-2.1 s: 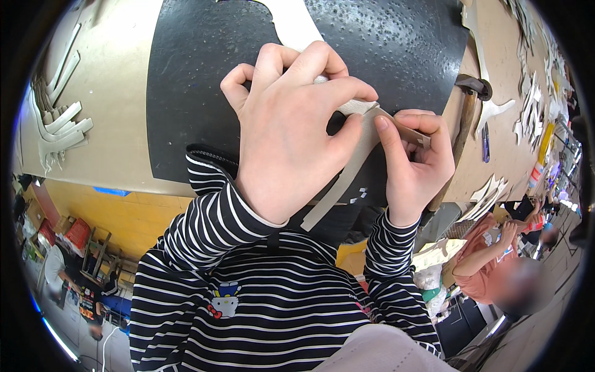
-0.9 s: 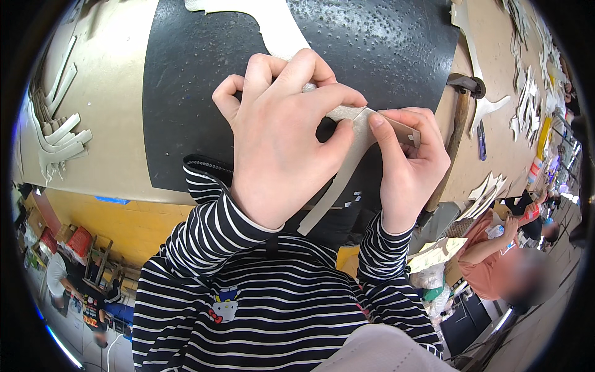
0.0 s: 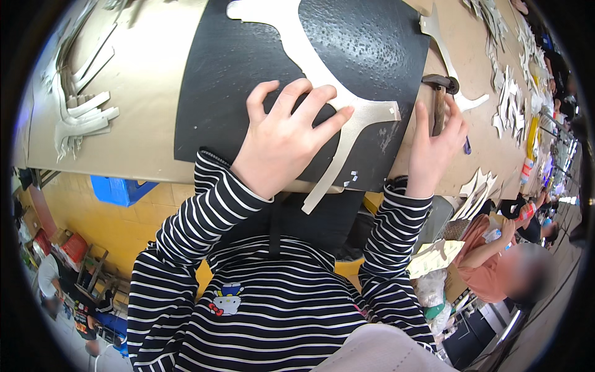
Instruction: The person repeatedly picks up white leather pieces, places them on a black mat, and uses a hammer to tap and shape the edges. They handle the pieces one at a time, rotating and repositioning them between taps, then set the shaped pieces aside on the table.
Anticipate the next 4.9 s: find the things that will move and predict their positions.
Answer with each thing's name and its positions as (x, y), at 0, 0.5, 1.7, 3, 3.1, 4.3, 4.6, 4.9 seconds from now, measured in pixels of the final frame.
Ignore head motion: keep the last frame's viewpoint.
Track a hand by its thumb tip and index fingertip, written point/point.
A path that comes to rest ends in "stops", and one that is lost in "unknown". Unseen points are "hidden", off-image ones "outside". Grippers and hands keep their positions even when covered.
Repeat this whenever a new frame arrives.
wooden-handled hammer: (438, 112) (473, 137) (368, 129) (432, 143) stops
white double-forked leather piece: (323, 76) (444, 37) stops
white Y-shaped leather piece: hidden hidden hidden (470, 177) (470, 177) (478, 191) (495, 195) (470, 117)
white Y-shaped leather piece: hidden hidden hidden (456, 177) (456, 177) (483, 192) (500, 200) (498, 205)
white curved leather strap: hidden hidden hidden (484, 196) (484, 196) (489, 196) (503, 209) (512, 157)
white curved leather strap: hidden hidden hidden (475, 203) (475, 203) (484, 198) (498, 210) (489, 135)
left hand: (316, 125)/(339, 114) (285, 98)/(299, 86) (295, 96)/(306, 65) (426, 105)/(449, 95) (410, 103)/(434, 91) (327, 122)/(343, 107) (323, 119)/(338, 104) (288, 101)/(299, 69)
right hand: (417, 107)/(446, 96) (457, 153)/(461, 134) (378, 168)/(381, 138) (439, 191)/(476, 191) (442, 190)/(477, 191) (467, 202)/(482, 201) (484, 208)/(495, 206) (476, 173)/(511, 160)

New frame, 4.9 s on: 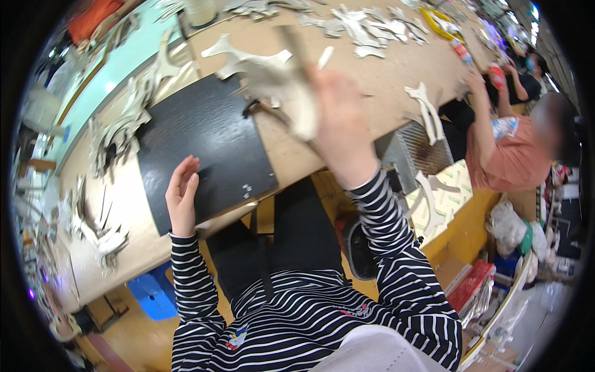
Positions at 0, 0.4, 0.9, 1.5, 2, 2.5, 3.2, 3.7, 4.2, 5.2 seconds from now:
purple thread snips: (331, 93) (331, 93) (331, 93) (331, 93) (353, 92) (257, 206) (262, 231) (268, 232) (268, 231) (313, 204)
white Y-shaped leather piece: (284, 86) (177, 181) (173, 173) (131, 184) (143, 193) (183, 173) (195, 191) (194, 185) (199, 191) (212, 116)
white Y-shaped leather piece: (299, 107) (162, 194) (162, 194) (150, 183) (156, 182) stops
white curved leather strap: (296, 70) (160, 199) stops
white curved leather strap: (293, 79) (169, 158) stops
left hand: (195, 177)/(191, 158) (122, 247)/(113, 240) (213, 184)/(205, 167) (139, 196)/(135, 181) (167, 214)/(165, 199) (230, 215)/(218, 189) (216, 244)/(238, 194) (275, 249)/(240, 198) (276, 251)/(243, 200) (239, 162)/(215, 134)
right hand: (315, 107)/(309, 69) (233, 285)/(198, 261) (458, 87)/outside (394, 33)/outside (357, 92)/(358, 84) (256, 216)/(247, 207) (260, 231)/(258, 246) (270, 235)/(258, 243) (268, 231)/(262, 243) (316, 194)/(306, 210)

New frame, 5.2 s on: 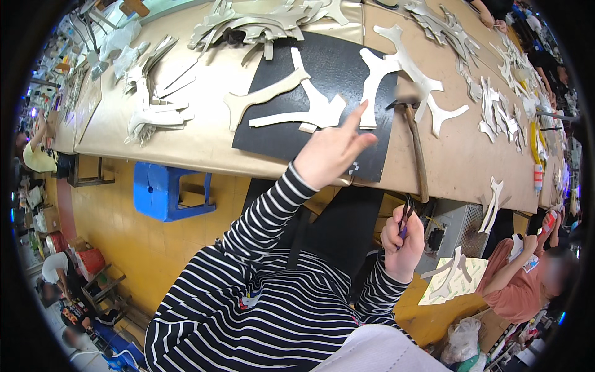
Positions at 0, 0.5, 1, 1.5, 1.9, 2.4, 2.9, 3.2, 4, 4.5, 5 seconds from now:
purple thread snips: (405, 219) (385, 222) (364, 208) (362, 211) (363, 212) (362, 212) (364, 205) (442, 156) (424, 161) (424, 161) hidden
white Y-shaped leather piece: (261, 95) (255, 106) (327, 154) (327, 157) (327, 158) (326, 157) (320, 149) (274, 99) (247, 97) stops
white curved leather strap: (294, 117) (294, 117) (294, 117) (294, 117) (294, 117) (294, 117) (294, 117) (294, 117) (323, 120) (395, 127) (323, 107)
left hand: (368, 141)/(361, 101) (282, 100)/(287, 86) (332, 170)/(359, 174) (340, 182)/(361, 185) (340, 183)/(361, 186) (339, 182)/(359, 184) (336, 175)/(353, 174) (284, 114)/(304, 109) (266, 117)/(273, 105) (263, 122)/(275, 107) (271, 125)/(272, 115)
right hand: (415, 213)/(395, 219) (388, 213)/(372, 217) (366, 211)/(350, 211) (364, 212)/(348, 218) (365, 211)/(349, 220) (364, 209)/(350, 220) (367, 201)/(353, 215) (436, 154)/(444, 147) (368, 150)/(367, 137) (395, 159)/(407, 140) (353, 136)/(362, 126)

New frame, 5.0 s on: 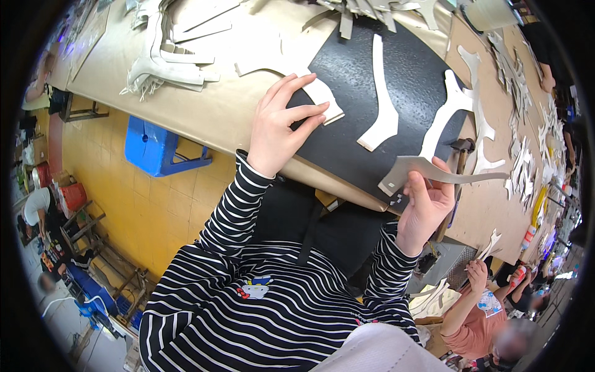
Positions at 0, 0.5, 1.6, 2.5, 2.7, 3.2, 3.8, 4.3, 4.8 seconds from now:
white Y-shaped leather piece: (296, 73) (298, 76) (304, 81) stops
white curved leather strap: (430, 170) (346, 135) (336, 115) stops
right hand: (412, 172)/(423, 163) (349, 147)/(355, 143) (349, 139)/(356, 132) (349, 142)/(355, 137) (349, 142)/(355, 137) (347, 142)/(354, 138) stops

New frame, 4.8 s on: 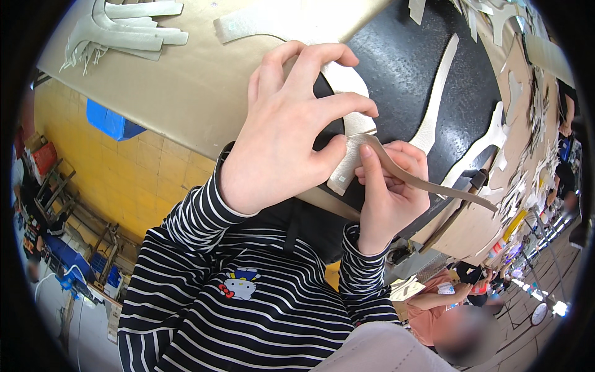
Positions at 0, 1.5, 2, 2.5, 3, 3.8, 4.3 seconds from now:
white curved leather strap: (387, 164) (397, 163) (398, 162) (398, 164) (401, 161) stops
left hand: (329, 136)/(363, 115) (336, 134)/(360, 113) (341, 131)/(360, 113) (343, 136)/(357, 120) (340, 135)/(355, 121) (350, 131)/(358, 119) (353, 130)/(359, 124)
right hand: (362, 151)/(374, 148) (367, 144)/(379, 142) (372, 142)/(382, 140) (372, 145)/(380, 144) (372, 143)/(380, 142) (373, 143)/(382, 139) (372, 139)/(385, 133)

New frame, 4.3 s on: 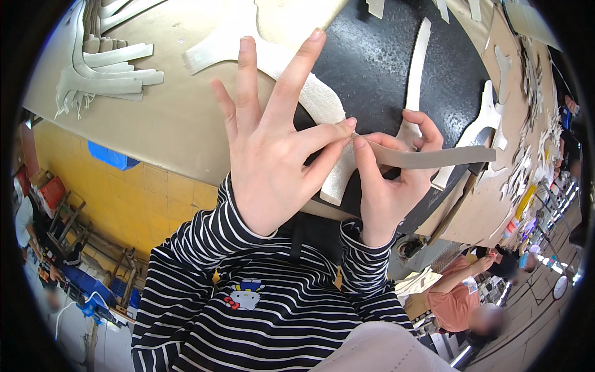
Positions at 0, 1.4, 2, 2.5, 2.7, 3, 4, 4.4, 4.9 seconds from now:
wooden-handled hammer: (462, 196) (468, 189) (476, 180) (511, 254) (417, 149) (388, 158) (402, 174) (391, 148) (463, 168)
white Y-shaped leather piece: (293, 73) (293, 81) (293, 76) (289, 74) (289, 74) (289, 74) (289, 74) (289, 74) (270, 101)
white curved leather strap: (388, 157) (388, 146) (389, 139) stops
left hand: (335, 137)/(340, 130) (346, 129)/(337, 129) (319, 125)/(321, 111) (229, 87)/(241, 107) (221, 85)/(234, 117) (222, 84)/(235, 117) (224, 82)/(234, 117) (252, 91)/(248, 100) (328, 142)/(332, 128)
right hand: (357, 142)/(368, 135) (462, 179)/(488, 181) (464, 202)/(469, 195) (465, 249)/(491, 230) (425, 193)/(441, 171) (409, 199)/(422, 177) (427, 225)/(438, 207) (408, 192)/(428, 169) (453, 196)/(473, 185)

